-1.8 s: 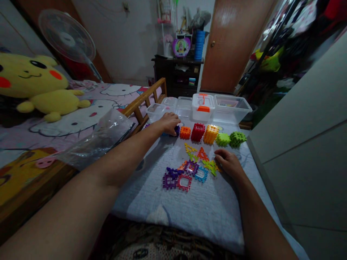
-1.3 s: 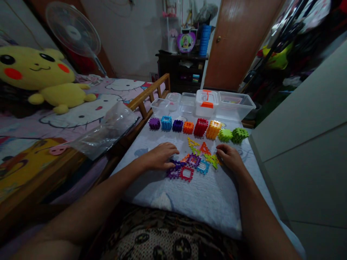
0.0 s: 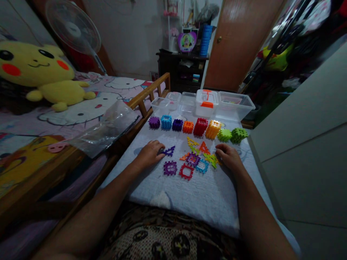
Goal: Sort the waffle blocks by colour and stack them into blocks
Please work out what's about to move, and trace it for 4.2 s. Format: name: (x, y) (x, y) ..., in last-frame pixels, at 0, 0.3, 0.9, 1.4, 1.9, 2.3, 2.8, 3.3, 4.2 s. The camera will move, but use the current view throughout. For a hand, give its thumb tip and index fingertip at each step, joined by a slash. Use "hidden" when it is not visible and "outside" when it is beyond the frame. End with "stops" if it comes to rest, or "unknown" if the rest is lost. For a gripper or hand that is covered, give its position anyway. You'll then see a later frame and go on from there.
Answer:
dark blue triangular waffle piece: (169, 151) (170, 151) (178, 122) stops
purple square waffle piece: (170, 168) (170, 168) (170, 168) (170, 168) (170, 168) (169, 167) (171, 150) stops
purple square waffle piece: (193, 160) (193, 160) (193, 160) (193, 160) (193, 160) (193, 160) (193, 160) (196, 159) (170, 150)
left hand: (164, 154)/(165, 151) (164, 154)/(165, 154) (176, 128)/(175, 127) (176, 125)/(174, 125) (178, 140)/(177, 137) (171, 177)/(173, 164) (171, 149)/(174, 144) (193, 162)/(195, 161) (170, 144)/(172, 144)

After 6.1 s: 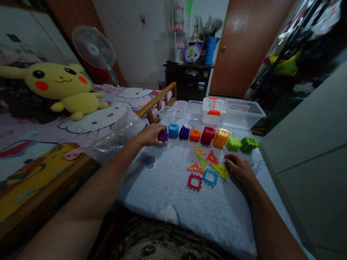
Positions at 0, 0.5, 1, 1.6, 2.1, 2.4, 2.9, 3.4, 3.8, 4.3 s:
purple square waffle piece: (163, 132) (162, 126) stops
left hand: (161, 142)/(165, 135) (158, 131)/(162, 125) (159, 133)/(165, 125) (157, 133)/(162, 121) (161, 138)/(161, 132) (160, 134)/(163, 122) (161, 132)/(163, 123) (160, 132)/(162, 123) (161, 133)/(163, 125) (164, 132)/(166, 122)

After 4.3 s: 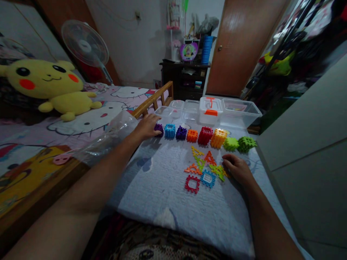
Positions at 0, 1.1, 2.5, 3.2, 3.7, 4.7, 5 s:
red square waffle piece: (192, 184) (192, 184) (194, 164) (186, 157) (192, 139) (207, 129) (207, 129)
left hand: (160, 133)/(163, 123) (188, 168)/(189, 164) (193, 169)/(197, 159) (183, 163)/(186, 156) (190, 147)/(195, 136) (205, 133)/(210, 123) (208, 174)/(214, 167)

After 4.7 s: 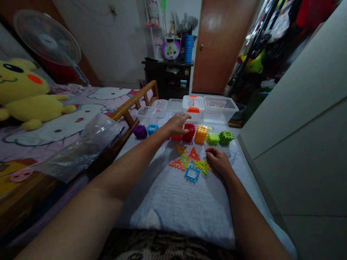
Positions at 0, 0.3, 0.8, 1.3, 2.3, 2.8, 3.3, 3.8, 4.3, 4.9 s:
light blue square waffle piece: (192, 174) (193, 173) (195, 176) (173, 177) (153, 126) stops
lime green triangular waffle piece: (185, 160) (185, 160) (185, 160) (185, 160) (185, 160) (185, 160) (185, 160) (185, 161) (186, 161) (182, 176)
lime green triangular waffle piece: (201, 166) (201, 166) (201, 166) (201, 166) (201, 166) (201, 166) (201, 166) (200, 163) (199, 158) (198, 159)
left hand: (187, 130)/(192, 120) (191, 170)/(197, 162) (190, 176)/(192, 177) (171, 178)/(173, 169) (152, 131)/(155, 123) (150, 131)/(155, 124) (158, 133)/(163, 123) (185, 170)/(185, 156) (186, 167)/(187, 164) (182, 159)/(184, 161)
right hand: (207, 154)/(205, 153) (207, 154)/(205, 154) (207, 154)/(205, 153) (207, 154)/(205, 154) (207, 155)/(205, 154) (207, 155)/(205, 154) (206, 155)/(204, 155) (199, 167)/(201, 163) (201, 158)/(202, 158) (204, 160)/(199, 157)

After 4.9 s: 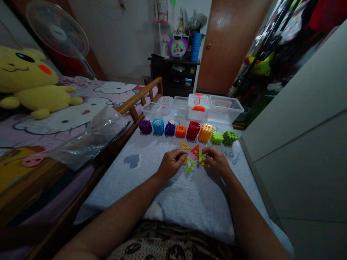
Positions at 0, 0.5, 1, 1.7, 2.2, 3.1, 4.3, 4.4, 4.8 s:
lime green triangular waffle piece: (189, 165) (189, 165) (189, 165) (186, 173) (188, 173) (186, 163) (190, 164) (192, 162) (217, 140)
lime green triangular waffle piece: (201, 157) (198, 158) (190, 168) (189, 169) (190, 170) (188, 161) (191, 162) (192, 160) (217, 138)
orange triangular waffle piece: hidden (184, 161) (180, 158) (168, 154) (168, 154) hidden hidden hidden hidden
left hand: (186, 155)/(188, 158) (186, 164)/(190, 159) (178, 159)/(182, 157) (185, 169)/(193, 159) (186, 168)/(191, 164) (183, 162)/(182, 160) (185, 163)/(184, 161) (184, 161)/(185, 158) (180, 156)/(184, 151)
right hand: (207, 158)/(203, 154) (205, 159)/(200, 157) (199, 167)/(193, 167) (192, 171)/(188, 167) (196, 170)/(192, 165) (194, 167)/(195, 165) (199, 168)/(199, 170) (201, 167)/(201, 168) (221, 147)/(223, 149)

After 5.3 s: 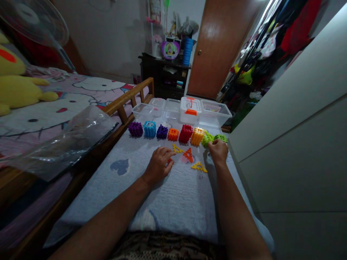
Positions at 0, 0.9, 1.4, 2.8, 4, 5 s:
orange triangular waffle piece: hidden (169, 159) (169, 160) (173, 163) (170, 164) (165, 139)
orange triangular waffle piece: (188, 155) (188, 155) (187, 156) (176, 158) (170, 161) (166, 136)
left hand: (172, 160)/(177, 155) (171, 161)/(173, 153) (169, 163)/(171, 153) (169, 166)/(168, 161) (165, 166)/(164, 166) (162, 143)/(161, 143)
right hand: (210, 143)/(211, 144) (200, 154)/(200, 154) (190, 158)/(187, 157) (184, 161)/(184, 161) (177, 164)/(176, 165) (188, 159)/(185, 158)

